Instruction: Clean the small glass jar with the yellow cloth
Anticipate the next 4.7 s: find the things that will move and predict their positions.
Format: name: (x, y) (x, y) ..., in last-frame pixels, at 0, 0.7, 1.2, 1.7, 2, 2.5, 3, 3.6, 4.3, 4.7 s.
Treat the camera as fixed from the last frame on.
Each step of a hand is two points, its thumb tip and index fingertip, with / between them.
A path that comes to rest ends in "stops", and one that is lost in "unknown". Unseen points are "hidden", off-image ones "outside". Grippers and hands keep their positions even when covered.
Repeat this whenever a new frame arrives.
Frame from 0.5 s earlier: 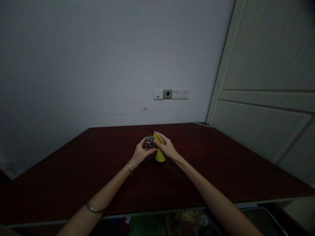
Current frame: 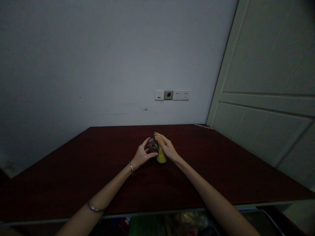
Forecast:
yellow cloth: (161, 152) (161, 152) (163, 152) (163, 153) (161, 148) (159, 144) (163, 154) stops
right hand: (158, 139)/(154, 135) (157, 141)/(153, 137) (159, 138)/(155, 135) (158, 139)/(155, 136) (155, 144)/(152, 140) (155, 145)/(152, 140) (157, 140)/(153, 137) (155, 143)/(153, 138) (157, 143)/(154, 139) (158, 140)/(155, 136)

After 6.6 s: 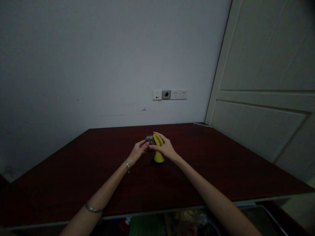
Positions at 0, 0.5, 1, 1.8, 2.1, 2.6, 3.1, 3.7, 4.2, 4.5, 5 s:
small glass jar: (150, 142) (151, 144) (150, 144) (153, 147) (151, 147) (154, 148) (154, 149) (153, 149) (152, 147) stops
yellow cloth: (158, 149) (160, 150) (159, 151) (161, 152) (160, 152) (163, 153) (163, 155) (162, 154) (160, 153) stops
left hand: (149, 142)/(151, 141) (155, 153)/(151, 138) (156, 152)/(151, 139) (156, 157)/(152, 138) (157, 156)/(151, 138) (159, 160)/(154, 138) (158, 160)/(153, 138) (158, 159)/(153, 138) (157, 156)/(153, 139) (157, 154)/(153, 140) (156, 153)/(154, 140)
right hand: (151, 147)/(153, 133) (153, 142)/(154, 135) (156, 138)/(153, 134) (156, 139)/(152, 136) (155, 143)/(151, 138) (158, 138)/(153, 136) (157, 139)/(153, 136) stops

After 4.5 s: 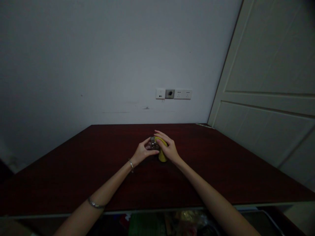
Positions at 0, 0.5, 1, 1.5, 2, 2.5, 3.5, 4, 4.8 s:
left hand: (159, 153)/(155, 138) (158, 152)/(156, 139) (160, 156)/(156, 139) (160, 157)/(156, 137) (160, 157)/(156, 137) (157, 148)/(155, 137) (151, 141)/(153, 139) (157, 150)/(155, 140) (158, 153)/(155, 137)

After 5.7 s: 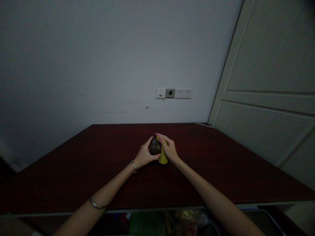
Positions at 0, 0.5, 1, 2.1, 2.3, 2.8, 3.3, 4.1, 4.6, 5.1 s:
yellow cloth: (163, 153) (164, 154) (163, 155) (163, 148) (166, 153) (163, 153) (157, 140) (157, 141) (161, 151) (162, 152)
right hand: (160, 138)/(156, 135) (161, 138)/(156, 136) (160, 140)/(155, 138) (157, 145)/(153, 142) (160, 137)/(156, 136) (158, 141)/(154, 137) (155, 147)/(150, 141) (154, 148)/(150, 144) (158, 141)/(154, 137) (158, 142)/(154, 137)

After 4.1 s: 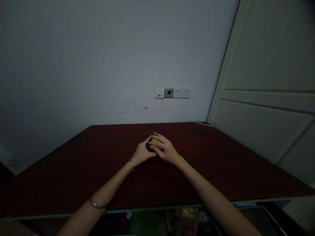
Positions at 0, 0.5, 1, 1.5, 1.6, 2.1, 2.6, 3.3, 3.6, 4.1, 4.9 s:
yellow cloth: (156, 140) (160, 151) (161, 152) (162, 151) (162, 150) (162, 149) (160, 147) (161, 147) (161, 147) (161, 146) (164, 152)
left hand: (157, 152)/(155, 137) (157, 151)/(155, 137) (158, 150)/(156, 139) (159, 152)/(157, 139) (159, 152)/(157, 139) (157, 150)/(156, 139) (154, 145)/(155, 143) (157, 154)/(154, 137) (158, 152)/(155, 139) (159, 152)/(155, 139) (160, 157)/(156, 138)
right hand: (153, 148)/(149, 143) (157, 141)/(153, 137) (157, 141)/(153, 137) (157, 142)/(153, 138) (156, 143)/(152, 139) (160, 138)/(155, 131) (153, 155)/(152, 133) (154, 141)/(156, 131) (154, 142)/(155, 131) (155, 144)/(151, 137) (160, 136)/(155, 132)

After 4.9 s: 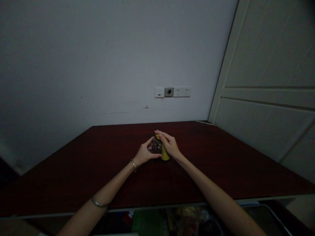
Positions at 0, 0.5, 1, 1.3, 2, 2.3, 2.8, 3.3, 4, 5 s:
left hand: (161, 157)/(156, 137) (162, 158)/(157, 138) (161, 157)/(156, 139) (162, 156)/(156, 137) (160, 152)/(158, 140) (161, 153)/(158, 140) (161, 153)/(157, 139) (161, 154)/(156, 139) (161, 154)/(156, 138) (159, 149)/(157, 141)
right hand: (160, 136)/(156, 132) (158, 138)/(154, 135) (155, 143)/(151, 140) (157, 139)/(154, 136) (157, 140)/(154, 136) (159, 138)/(156, 133) (159, 137)/(156, 132) (155, 142)/(151, 139) (156, 141)/(152, 138) (158, 141)/(155, 131)

